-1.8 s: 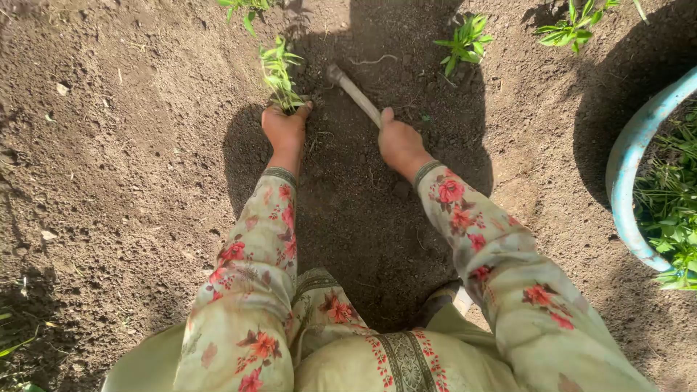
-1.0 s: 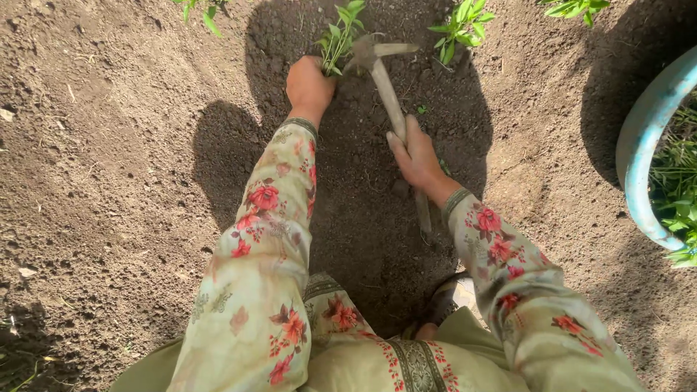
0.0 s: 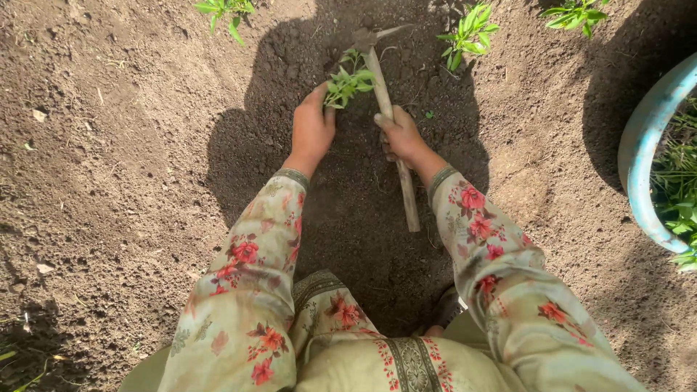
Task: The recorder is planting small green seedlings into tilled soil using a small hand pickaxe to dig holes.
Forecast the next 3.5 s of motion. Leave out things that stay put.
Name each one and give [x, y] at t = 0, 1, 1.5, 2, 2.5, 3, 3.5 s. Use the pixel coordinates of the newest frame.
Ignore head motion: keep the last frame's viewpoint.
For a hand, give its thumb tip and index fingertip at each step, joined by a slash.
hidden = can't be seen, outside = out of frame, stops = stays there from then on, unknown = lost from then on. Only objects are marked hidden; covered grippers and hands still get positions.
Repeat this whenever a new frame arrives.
small wooden-handled pickaxe: [386, 107] [338, 162] [361, 86] [335, 156] [365, 161] [354, 160] [318, 163]
small bunch of green seedlings: [347, 85] [269, 137] [198, 144] [251, 134] [280, 138] [277, 146] [275, 160]
left hand: [330, 104]/[327, 84] [287, 136]/[276, 135] [238, 138]/[229, 135] [281, 139]/[264, 133] [296, 147]/[289, 137] [303, 158]/[295, 141] [311, 168]/[256, 129]
right hand: [377, 117]/[384, 122] [346, 186]/[359, 182] [330, 117]/[334, 98] [346, 179]/[358, 177] [378, 186]/[388, 186] [359, 176]/[369, 180] [316, 173]/[327, 178]

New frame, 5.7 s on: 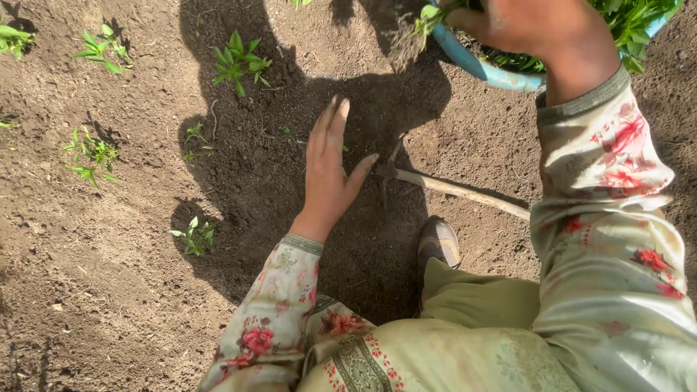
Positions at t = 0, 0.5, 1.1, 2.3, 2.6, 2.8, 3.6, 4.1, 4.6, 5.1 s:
small wooden-handled pickaxe: [446, 188] [446, 188] [446, 188] [446, 188] [446, 188] [446, 188] [446, 188] [446, 188] [429, 191] [406, 204]
bunch of tall green seedlings: [427, 22] [302, 117] [317, 122] [304, 140] [322, 134] [322, 130] [275, 145] [270, 144] [221, 181] [230, 189]
single green seedling: hidden hidden hidden hidden [349, 130] [351, 131] [405, 93] outside hidden hidden
left hand: [373, 155]/[342, 107] [335, 164]/[336, 147] [336, 170]/[342, 153] [349, 174]/[349, 163] [359, 176]/[362, 167] [360, 177]/[363, 168] [322, 172]/[323, 164] [313, 175]/[313, 167] [271, 186]/[276, 181] [272, 199]/[269, 199]
right hand: [434, 61]/[421, 42] [364, 113]/[366, 95] [343, 177]/[346, 166] [356, 172]/[356, 160] [357, 153]/[353, 145] [365, 144]/[362, 134] [415, 101]/[414, 102] outside [446, 203]/[457, 190] [420, 229]/[429, 220]

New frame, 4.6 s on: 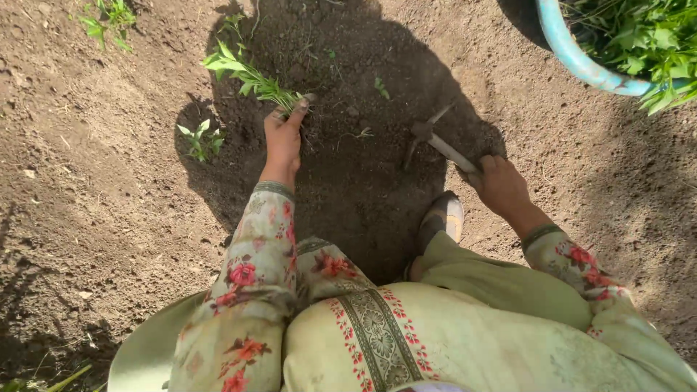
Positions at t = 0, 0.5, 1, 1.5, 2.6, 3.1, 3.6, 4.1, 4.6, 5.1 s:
small wooden-handled pickaxe: [457, 159] [435, 164] [494, 68] [394, 142] [398, 141] [416, 146] [382, 140] [402, 102] [619, 25] [440, 92]
bunch of tall green seedlings: [253, 78] [255, 92] [258, 101] [284, 96] [333, 102] [324, 108] [350, 133] [266, 177] [204, 39] [343, 18]
small tuft of green seedlings: hidden hidden hidden hidden hidden hidden [345, 103] [334, 127] stops
left hand: [304, 102]/[309, 98] [296, 119]/[293, 118] [302, 127]/[295, 128] [317, 123]/[314, 119] [345, 134]/[341, 127] [342, 138]/[335, 127] [343, 158]/[336, 137] [291, 171]/[297, 174] [260, 51]/[273, 50] [382, 31]/[376, 27]
right hand: [467, 177]/[481, 168] [435, 194]/[446, 188] [417, 105]/[428, 92] [408, 161]/[415, 149] [412, 154]/[422, 146] [422, 159]/[431, 160] [380, 144]/[382, 133] [396, 116]/[405, 118] outside [449, 99]/[462, 93]

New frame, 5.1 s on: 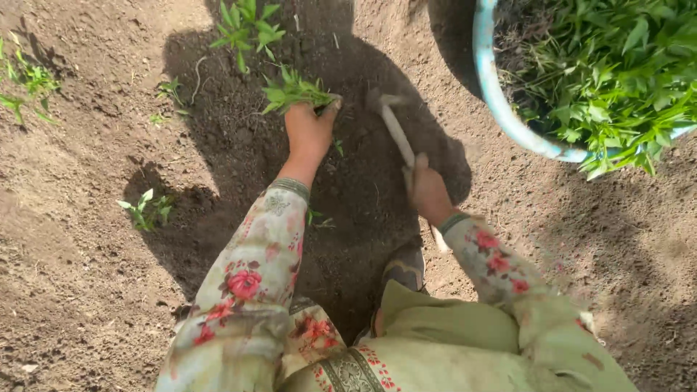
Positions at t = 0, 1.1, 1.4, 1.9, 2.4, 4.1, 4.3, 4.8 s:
small wooden-handled pickaxe: [403, 147] [418, 146] [447, 176] [452, 52] [426, 103] [472, 263] stops
bunch of tall green seedlings: [296, 93] [365, 84] [360, 85] [369, 108] [368, 117] [373, 134] stops
left hand: [337, 104]/[331, 99] [369, 112]/[365, 103] [370, 112]/[364, 104] [381, 132]/[379, 112] [380, 146]/[365, 110] [349, 262]/[357, 243] stops
right hand: [410, 161]/[423, 155] [417, 173]/[428, 173] [440, 194]/[446, 197] [432, 97]/[437, 95] [420, 141]/[425, 145] [551, 78]/[557, 60] [550, 71]/[558, 57] [552, 76]/[556, 67]

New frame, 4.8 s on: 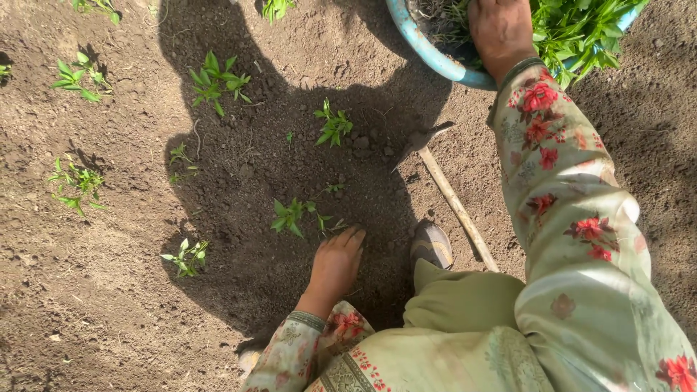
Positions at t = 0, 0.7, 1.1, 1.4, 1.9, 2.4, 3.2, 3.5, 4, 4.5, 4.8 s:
large clump of seedlings with soil: hidden hidden hidden hidden [460, 41] [366, 159] [316, 135] [293, 130] [275, 136] [317, 142] [318, 144]
left hand: [359, 251]/[361, 232] [361, 252]/[364, 233] [361, 252]/[363, 233] [359, 249]/[361, 230] [381, 194]/[347, 129] [400, 173]/[371, 123] [351, 158]/[354, 145] [323, 137]/[333, 121] [306, 141]/[309, 126] [356, 170]/[339, 153] [374, 179]/[359, 151]

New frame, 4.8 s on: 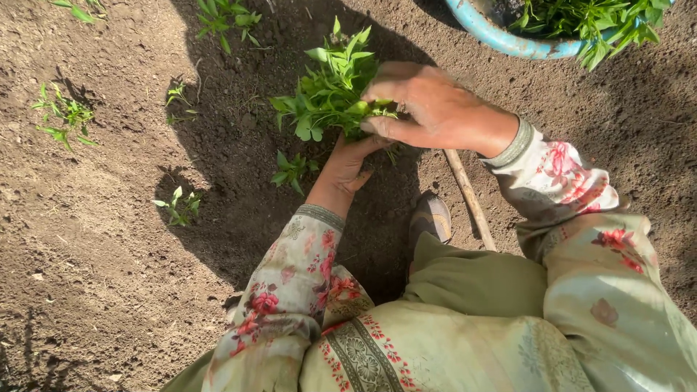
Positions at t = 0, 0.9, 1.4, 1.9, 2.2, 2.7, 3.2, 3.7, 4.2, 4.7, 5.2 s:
large clump of seedlings with soil: [332, 93] [331, 88] [328, 87] [324, 92] [329, 93] [338, 93] [330, 91] [330, 109] [324, 111] [325, 111] [344, 112]
few long-stemmed green seedlings: hidden hidden [374, 68] [396, 63] [410, 57] [398, 76] [405, 66] [384, 88] [391, 79] [396, 77] [382, 79]
left hand: [385, 139]/[371, 109] [377, 128]/[367, 102] [377, 130]/[363, 106] [379, 139]/[359, 114] [379, 142]/[360, 115] [372, 142]/[360, 120] [377, 142]/[352, 121] [378, 141]/[368, 125] [372, 144]/[358, 128] [375, 145]/[369, 130] [391, 150]/[383, 130]
right hand: [373, 132]/[372, 108] [393, 119]/[397, 107] [398, 115]/[395, 101] [416, 105]/[410, 84] [401, 111]/[396, 96] [393, 125]/[391, 114] [399, 116]/[396, 107] [401, 146]/[395, 125] [403, 132]/[396, 124] [399, 133]/[400, 120] [394, 133]/[397, 123]

